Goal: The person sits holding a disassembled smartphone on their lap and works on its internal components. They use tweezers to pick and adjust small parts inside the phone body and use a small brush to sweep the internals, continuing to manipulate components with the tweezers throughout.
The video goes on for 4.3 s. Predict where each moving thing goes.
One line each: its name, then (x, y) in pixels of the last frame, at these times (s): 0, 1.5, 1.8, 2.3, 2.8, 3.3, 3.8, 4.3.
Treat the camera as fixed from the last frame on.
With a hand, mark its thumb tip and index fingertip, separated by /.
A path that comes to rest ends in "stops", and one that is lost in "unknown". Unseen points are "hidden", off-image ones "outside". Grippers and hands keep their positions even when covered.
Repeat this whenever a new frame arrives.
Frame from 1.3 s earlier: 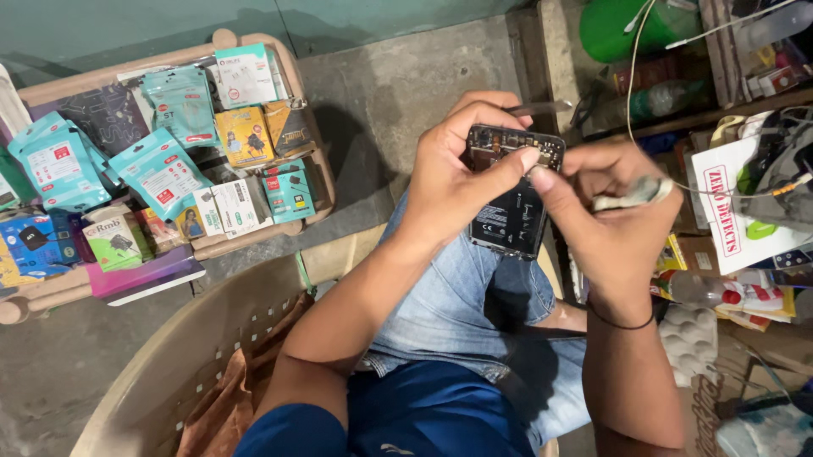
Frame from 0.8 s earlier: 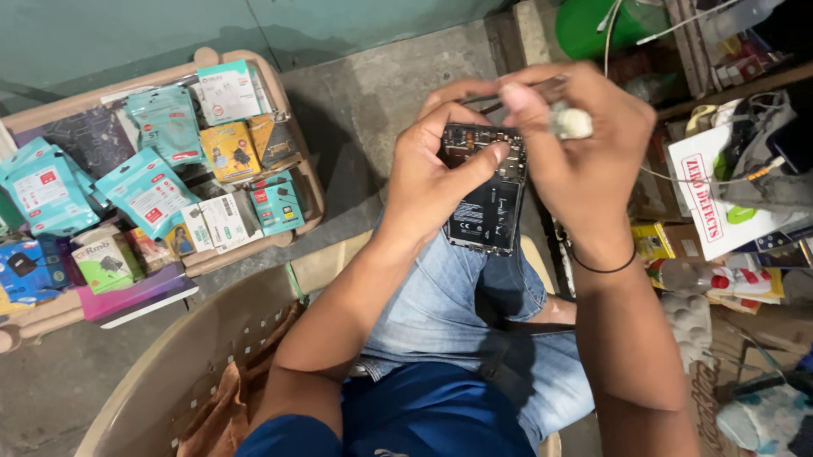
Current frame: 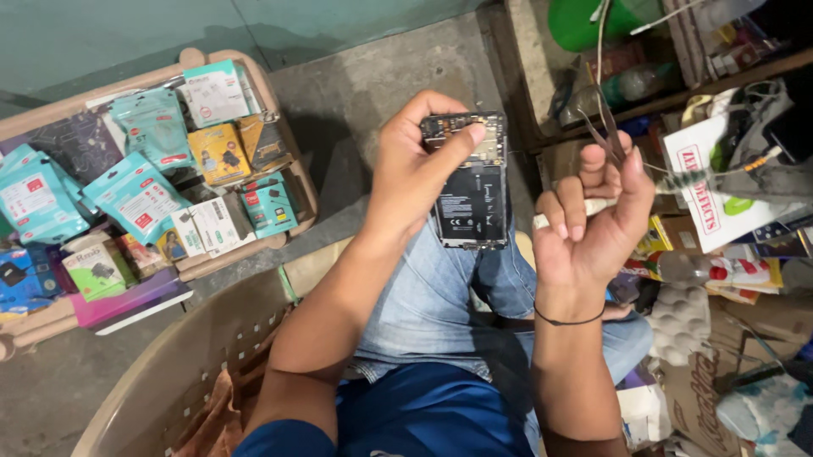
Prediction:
metal tweezers: (611, 142) (564, 208) (567, 209) (570, 212) (568, 215) (557, 198) stops
white toothbrush: (616, 198) (586, 277) (591, 277) (594, 280) (592, 283) (582, 267) stops
right hand: (645, 162)/(621, 150) (562, 228)/(578, 216) (567, 228)/(582, 214) (570, 232)/(585, 217) (565, 234)/(582, 220) (554, 213)/(566, 200) (552, 207)/(567, 196) (554, 207)/(566, 197)

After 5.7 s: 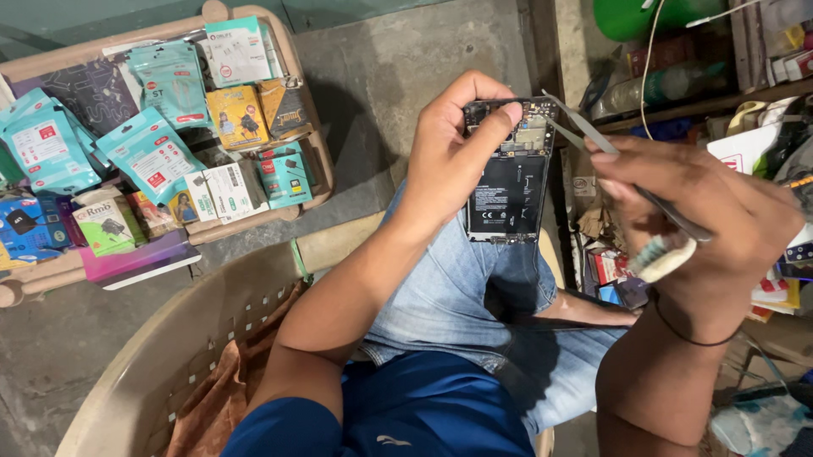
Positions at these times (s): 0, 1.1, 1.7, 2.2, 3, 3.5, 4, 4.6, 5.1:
opened black smartphone: (509, 169) (512, 169) (512, 169) (513, 167) (502, 152) stops
metal tweezers: (617, 165) (624, 164) (636, 161) (655, 160) (561, 165) (533, 177) (527, 180) (556, 162) (594, 120)
white toothbrush: (676, 250) (686, 246) (700, 242) (714, 242) (567, 234) (540, 253) (534, 257) (578, 236) (635, 170)
left hand: (516, 110)/(515, 112) (519, 111)/(517, 112) (521, 110)/(520, 112) (519, 108)/(520, 109) (489, 96)/(502, 81) (486, 116)/(503, 76) stops
right hand: (601, 165)/(616, 161) (603, 162)/(622, 165) (626, 147)/(635, 154) (643, 154)/(652, 156) (552, 184)/(577, 173) (527, 190)/(542, 182) (523, 190)/(536, 185) (547, 158)/(551, 152) (572, 118)/(575, 107)

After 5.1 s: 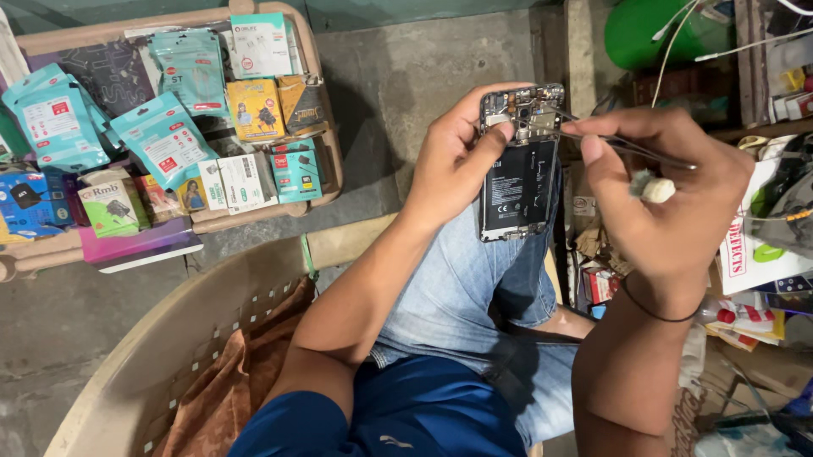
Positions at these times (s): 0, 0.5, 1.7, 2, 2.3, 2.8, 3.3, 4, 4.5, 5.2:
metal tweezers: (616, 138) (622, 130) (622, 129) (626, 127) (622, 130) (626, 129) (623, 129) (625, 129) (623, 133) (627, 123)
white toothbrush: (653, 189) (667, 168) (666, 167) (670, 158) (666, 171) (668, 167) (665, 167) (668, 165) (665, 172) (670, 156)

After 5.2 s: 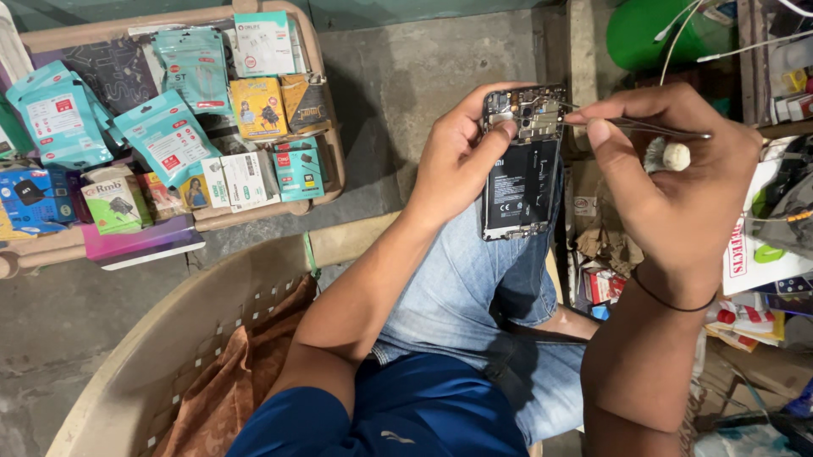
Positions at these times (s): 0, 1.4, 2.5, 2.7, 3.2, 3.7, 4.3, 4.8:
metal tweezers: (630, 123) (626, 135) (630, 123) (631, 123) (632, 124) (613, 127) (603, 111) (608, 110)
white toothbrush: (672, 156) (669, 170) (670, 153) (672, 154) (673, 155) (645, 167) (638, 148) (641, 147)
right hand: (602, 120)/(604, 110) (604, 130)/(601, 122) (603, 121)/(604, 109) (602, 119)/(603, 112) (600, 119)/(603, 116) (592, 133)/(592, 115) (598, 136)/(582, 101) (586, 126)/(583, 105)

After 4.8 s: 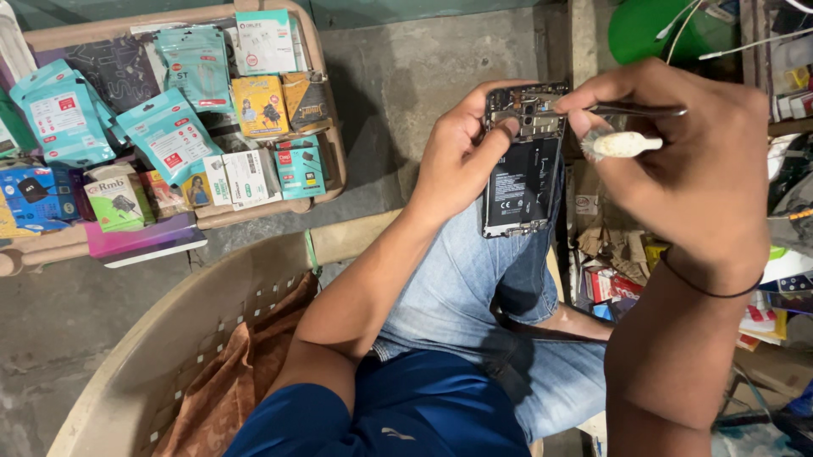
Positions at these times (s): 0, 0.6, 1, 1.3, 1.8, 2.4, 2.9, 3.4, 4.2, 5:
metal tweezers: (608, 107) (616, 160) (581, 176) (572, 179) (556, 187) (549, 190) (548, 188) (549, 188) hidden (528, 214)
white toothbrush: (642, 143) (634, 209) (600, 234) (590, 240) (569, 251) (567, 253) (568, 251) (569, 251) hidden (546, 275)
left hand: (512, 124)/(531, 89) (512, 124)/(530, 91) (508, 125)/(527, 89) (507, 124)/(526, 92) (507, 125)/(525, 93) (505, 125)/(523, 91) (505, 125)/(525, 89) (505, 125)/(524, 93) (506, 125)/(525, 90) (487, 117)/(524, 94)
right hand: (587, 122)/(584, 102) (594, 151)/(606, 147) (577, 173)/(594, 168) (570, 181)/(587, 176) (554, 190)/(572, 187) (547, 191)/(563, 190) stops

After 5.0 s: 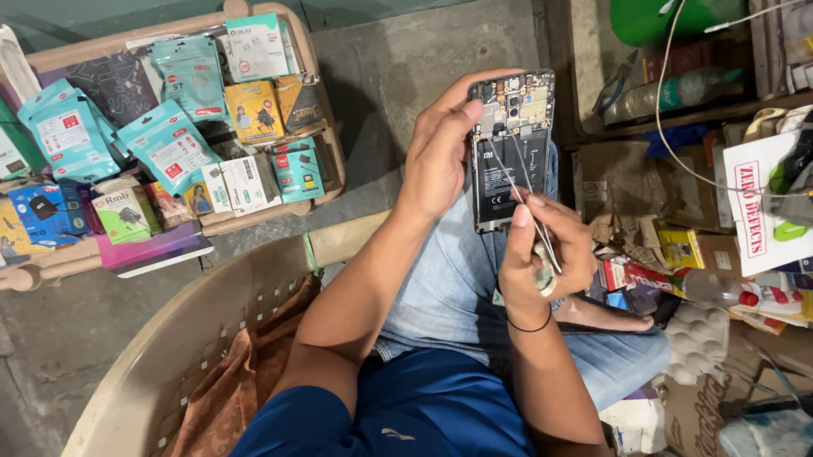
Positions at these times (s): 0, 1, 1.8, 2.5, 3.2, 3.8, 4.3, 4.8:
metal tweezers: (526, 206) (521, 208) (517, 210) (517, 210) (518, 185) (521, 184) (509, 188) (511, 188)
white toothbrush: (546, 267) (534, 273) (524, 282) (526, 283) (533, 260) (537, 264) (512, 264) (515, 261)
right hand: (523, 206)/(539, 205) (513, 204)/(527, 205) (511, 209)/(522, 208) (513, 209)/(526, 209) (516, 189)/(532, 187) (520, 184)/(537, 183) (503, 181)/(518, 180) (504, 179)/(519, 176)

